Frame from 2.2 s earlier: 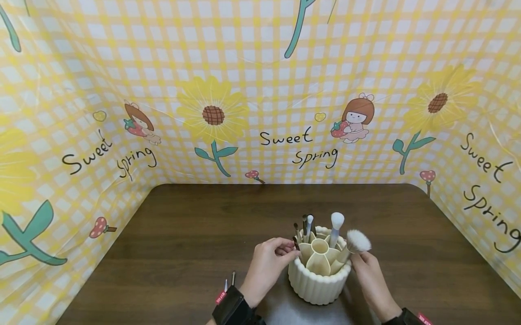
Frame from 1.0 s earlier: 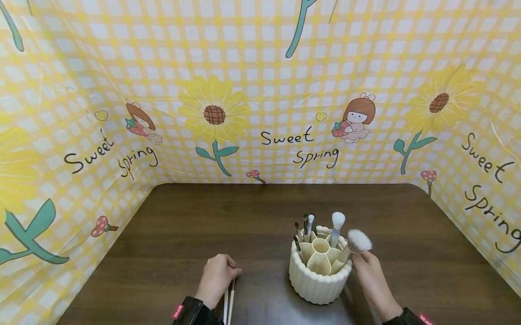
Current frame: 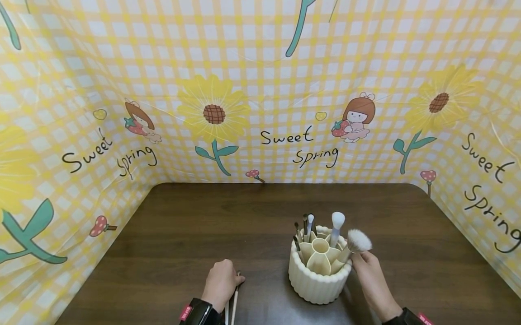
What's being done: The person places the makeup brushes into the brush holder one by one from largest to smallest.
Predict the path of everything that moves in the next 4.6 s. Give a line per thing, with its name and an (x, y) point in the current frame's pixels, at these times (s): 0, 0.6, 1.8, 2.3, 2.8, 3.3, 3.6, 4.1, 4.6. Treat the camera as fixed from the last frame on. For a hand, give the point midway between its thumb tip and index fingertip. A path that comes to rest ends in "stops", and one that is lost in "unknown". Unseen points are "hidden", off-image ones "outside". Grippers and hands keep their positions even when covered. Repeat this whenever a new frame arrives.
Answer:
cream-handled brush with dark tip: (234, 304) (242, 291) (280, 238) (295, 249) (298, 250) (298, 245) (297, 240) stops
left hand: (233, 280) (239, 260) (258, 221) (279, 234) (289, 244) (292, 247) (291, 247) (295, 256) (297, 258)
right hand: (338, 243) (339, 246) (339, 245) (338, 249) (339, 247) (339, 238) (339, 237) (334, 245) (324, 249)

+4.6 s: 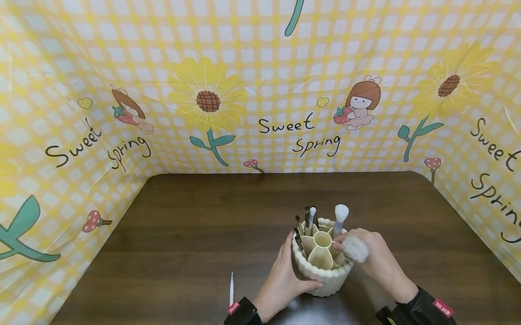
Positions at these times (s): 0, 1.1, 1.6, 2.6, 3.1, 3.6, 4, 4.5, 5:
thin pale lavender brush: (231, 292) (231, 292) (231, 292) (231, 292) (231, 292) (230, 305) (229, 304) (233, 294) (245, 254)
left hand: (298, 253) (298, 254) (297, 254) (280, 254) (239, 267) (227, 281) (226, 283) (229, 267) (232, 227)
right hand: (326, 245) (330, 254) (336, 244) (337, 238) (337, 238) (338, 239) stops

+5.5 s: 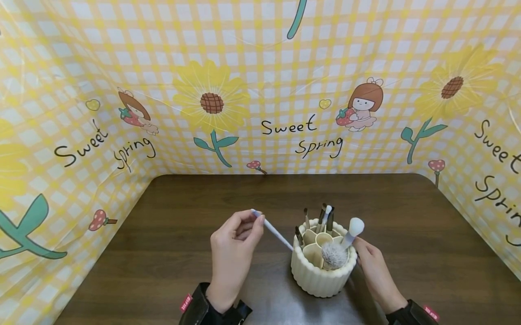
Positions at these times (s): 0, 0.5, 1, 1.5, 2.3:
thin pale lavender brush: (274, 231) (306, 245) (316, 250) (320, 253) (322, 256)
left hand: (255, 216) (292, 236) (306, 246) (311, 252) (314, 255)

